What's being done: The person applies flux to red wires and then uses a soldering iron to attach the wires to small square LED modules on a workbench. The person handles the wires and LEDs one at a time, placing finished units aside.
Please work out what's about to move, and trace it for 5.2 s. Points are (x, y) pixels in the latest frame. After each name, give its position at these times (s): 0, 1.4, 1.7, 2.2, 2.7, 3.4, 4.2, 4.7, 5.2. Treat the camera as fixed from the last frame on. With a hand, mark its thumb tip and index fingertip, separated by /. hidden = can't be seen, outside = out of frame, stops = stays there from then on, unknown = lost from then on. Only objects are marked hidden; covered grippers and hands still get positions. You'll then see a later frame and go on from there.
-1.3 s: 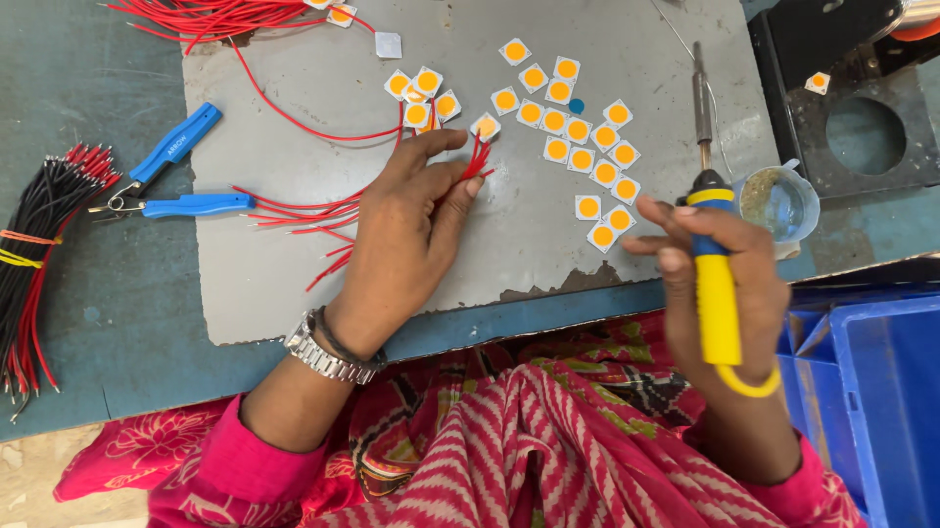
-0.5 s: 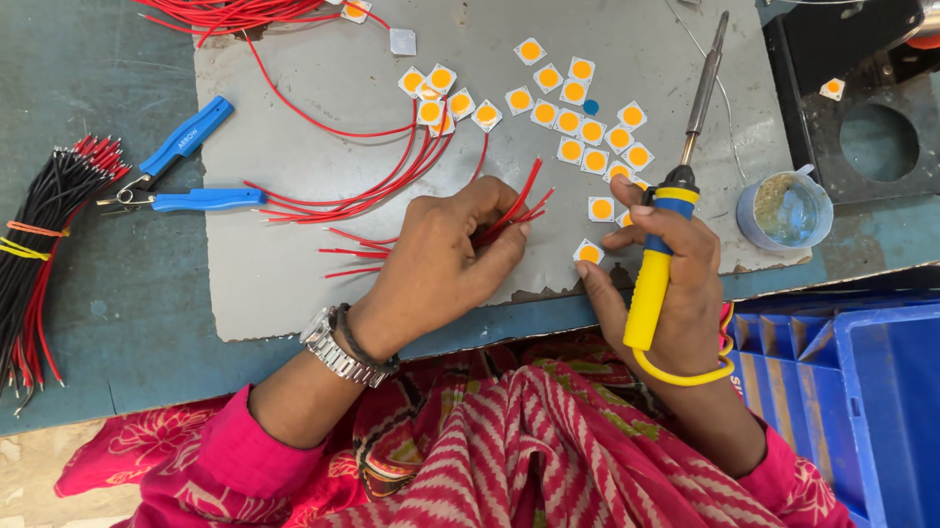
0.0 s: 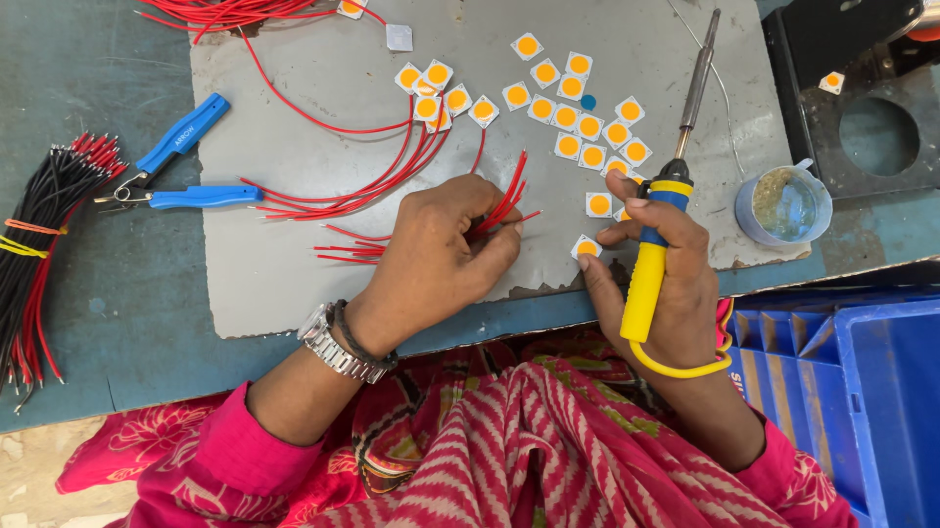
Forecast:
yellow and blue soldering iron: (668, 198) (826, 277) (762, 313) (738, 307) (736, 316) (738, 311) (672, 167) (613, 159) (647, 179)
small bunch of red wires: (499, 210) (527, 274) (531, 270) (534, 271) (535, 270) (538, 272) (459, 172) (502, 180) (504, 230)
square yellow LED module: (586, 249) (568, 255) (568, 255) (568, 255) (568, 255) (568, 255) (491, 108) (475, 108) (475, 108)
square yellow LED module: (598, 204) (598, 204) (598, 204) (598, 204) (598, 204) (598, 204) (598, 204) (555, 223) (559, 237)
left hand: (512, 233)/(502, 223) (534, 288)/(551, 254) (537, 285)/(553, 252) (535, 283)/(555, 254) (533, 283)/(552, 254) (534, 285)/(551, 258) (497, 200)/(480, 179) (508, 203)/(513, 184) (512, 247)/(506, 234)
right hand: (583, 258)/(636, 214) (893, 329)/(883, 281) (822, 330)/(819, 308) (765, 313)/(772, 301) (750, 319)/(758, 299) (762, 322)/(768, 303) (627, 216)/(642, 183) (549, 243)/(587, 182) (565, 252)/(623, 208)

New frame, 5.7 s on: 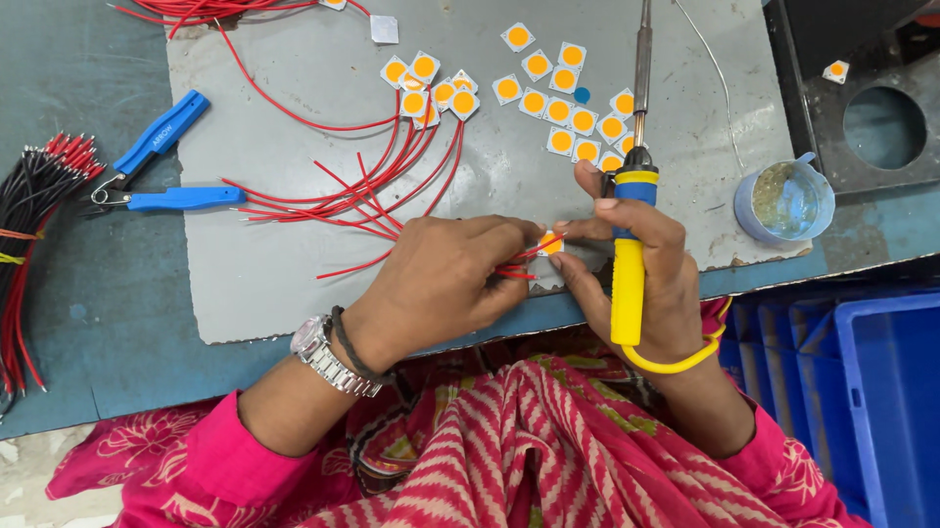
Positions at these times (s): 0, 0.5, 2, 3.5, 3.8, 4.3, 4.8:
yellow and blue soldering iron: (636, 185) (828, 240) (719, 312) (677, 180) (706, 181) (656, 209) (651, 207)
small bunch of red wires: (514, 264) (516, 266) (521, 276) (519, 194) (507, 225) (522, 269) (527, 269)
square yellow LED module: (551, 242) (491, 117) stops
square yellow LED module: (628, 213) (628, 213) (628, 213) (616, 225) (614, 231) (570, 253) (559, 256)
left hand: (520, 277)/(525, 243) (524, 284)/(532, 243) (536, 280)/(541, 244) (514, 208)/(519, 188) (525, 239)/(525, 224) (529, 281)/(532, 265) (528, 281)/(539, 254)
right hand: (558, 255)/(611, 211) (810, 286)/(860, 257) (722, 302)/(731, 284) (612, 235)/(643, 196) (625, 243)/(670, 202) (581, 268)/(624, 230) (574, 266)/(618, 222)

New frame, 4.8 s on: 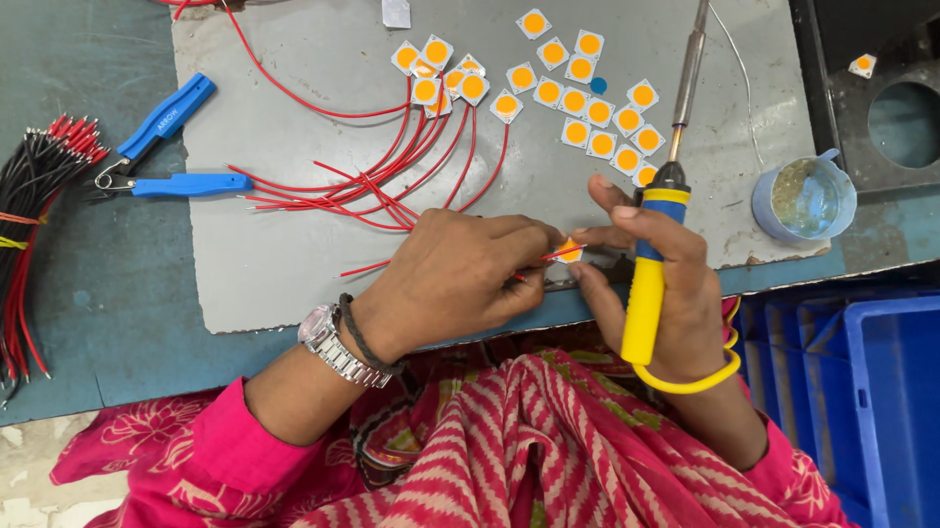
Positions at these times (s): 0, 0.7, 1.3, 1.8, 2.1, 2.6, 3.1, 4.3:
yellow and blue soldering iron: (664, 202) (906, 279) (890, 255) (783, 315) (754, 307) (741, 306) (753, 302) (858, 259)
small bunch of red wires: (535, 263) (547, 261) (551, 261) (551, 260) (554, 261) stops
right hand: (582, 261)/(630, 217) outside outside/(935, 308) (850, 329)/(845, 320) (793, 316)/(811, 301) (769, 317)/(786, 305) (787, 319)/(805, 298) (897, 292)/(909, 240)

